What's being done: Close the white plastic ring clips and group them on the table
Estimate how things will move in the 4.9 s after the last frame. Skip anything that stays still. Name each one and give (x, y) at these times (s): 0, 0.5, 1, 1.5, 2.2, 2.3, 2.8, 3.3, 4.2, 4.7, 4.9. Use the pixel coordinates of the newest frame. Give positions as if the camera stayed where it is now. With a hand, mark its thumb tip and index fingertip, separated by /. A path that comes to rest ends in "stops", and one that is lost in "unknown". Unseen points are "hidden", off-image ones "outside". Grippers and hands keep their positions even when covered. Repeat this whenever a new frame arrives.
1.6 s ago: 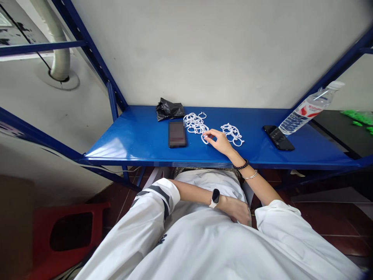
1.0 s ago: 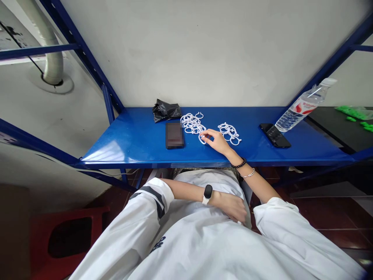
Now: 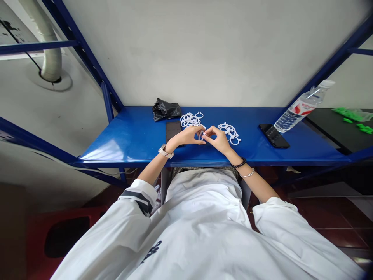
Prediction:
left hand: (206, 143)/(205, 135) (211, 136)/(206, 142) (210, 137)/(205, 146) (212, 136)/(208, 143) (209, 123)/(206, 132) (208, 122)/(205, 133) (212, 131)/(207, 138) (211, 132)/(207, 140) stops
right hand: (201, 136)/(205, 135) (206, 130)/(208, 135) (206, 133)/(204, 133) (207, 132)/(204, 131) (207, 128)/(209, 131) (208, 128)/(209, 130) (210, 132)/(213, 136) (210, 132)/(211, 136) (209, 135)/(211, 138) stops

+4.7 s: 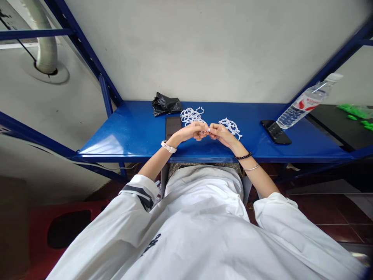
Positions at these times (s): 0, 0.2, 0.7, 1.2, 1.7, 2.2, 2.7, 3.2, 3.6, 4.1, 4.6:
white plastic ring clip: (208, 130) (208, 130) (208, 130) (208, 128) (209, 126) (211, 121) (213, 122) (209, 120) (212, 119) (208, 124) (209, 124)
left hand: (211, 129)/(206, 134) (212, 129)/(206, 134) (211, 129)/(206, 134) (211, 128)/(207, 131) (212, 125)/(207, 127) (211, 122)/(206, 122) (215, 129)/(210, 126) (212, 127)/(207, 122) (212, 131)/(212, 116) (214, 131)/(213, 124) (214, 129)/(208, 130)
right hand: (209, 130)/(211, 133) (210, 130)/(212, 133) (209, 129)/(211, 133) (209, 128)/(211, 132) (209, 126)/(211, 129) (208, 123)/(213, 126) (206, 127)/(212, 130) (208, 128)/(206, 126) (208, 124)/(205, 126) (209, 125)/(206, 131) (211, 123)/(211, 130)

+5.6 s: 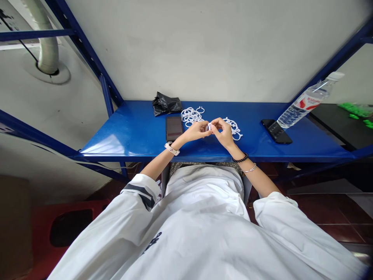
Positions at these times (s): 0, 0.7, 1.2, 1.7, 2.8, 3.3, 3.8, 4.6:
white plastic ring clip: (209, 127) (206, 127) (204, 126) (204, 125) (206, 125) (207, 125) (207, 126) (201, 136)
left hand: (213, 132)/(208, 132) (216, 130)/(209, 131) (217, 128)/(208, 131) (216, 128)/(208, 131) (217, 130)/(209, 129) (214, 125)/(210, 130) (211, 130)/(209, 136) (205, 129)/(206, 139)
right hand: (209, 125)/(211, 126) (213, 125)/(213, 127) (210, 126)/(210, 126) (210, 125)/(209, 124) (211, 122)/(211, 125) (211, 122)/(210, 123) (209, 125)/(205, 124) (203, 131)/(203, 131)

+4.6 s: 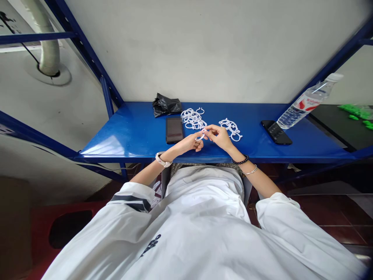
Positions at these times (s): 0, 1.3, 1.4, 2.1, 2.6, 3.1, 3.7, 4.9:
left hand: (205, 130)/(206, 140) (210, 145)/(205, 138) (210, 145)/(205, 138) (211, 147)/(204, 140) (211, 148)/(204, 141) (211, 149)/(204, 140) (211, 145)/(207, 140) (209, 142)/(208, 141)
right hand: (203, 132)/(203, 132) (207, 141)/(208, 140) (208, 141)/(209, 140) (208, 141)/(210, 141) (208, 142)/(209, 141) (208, 142)/(210, 142) (209, 140)/(210, 139) (209, 142)/(209, 138)

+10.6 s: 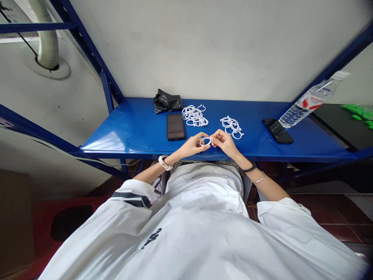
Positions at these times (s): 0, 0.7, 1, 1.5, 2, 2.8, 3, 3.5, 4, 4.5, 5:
left hand: (212, 146)/(209, 140) (212, 145)/(209, 140) (212, 144)/(209, 140) (213, 145)/(207, 142) (211, 141)/(207, 144) (207, 136)/(204, 146) (207, 136)/(204, 145) (206, 134)/(207, 143) (206, 134)/(207, 142) (212, 145)/(209, 139) (210, 140)/(208, 142)

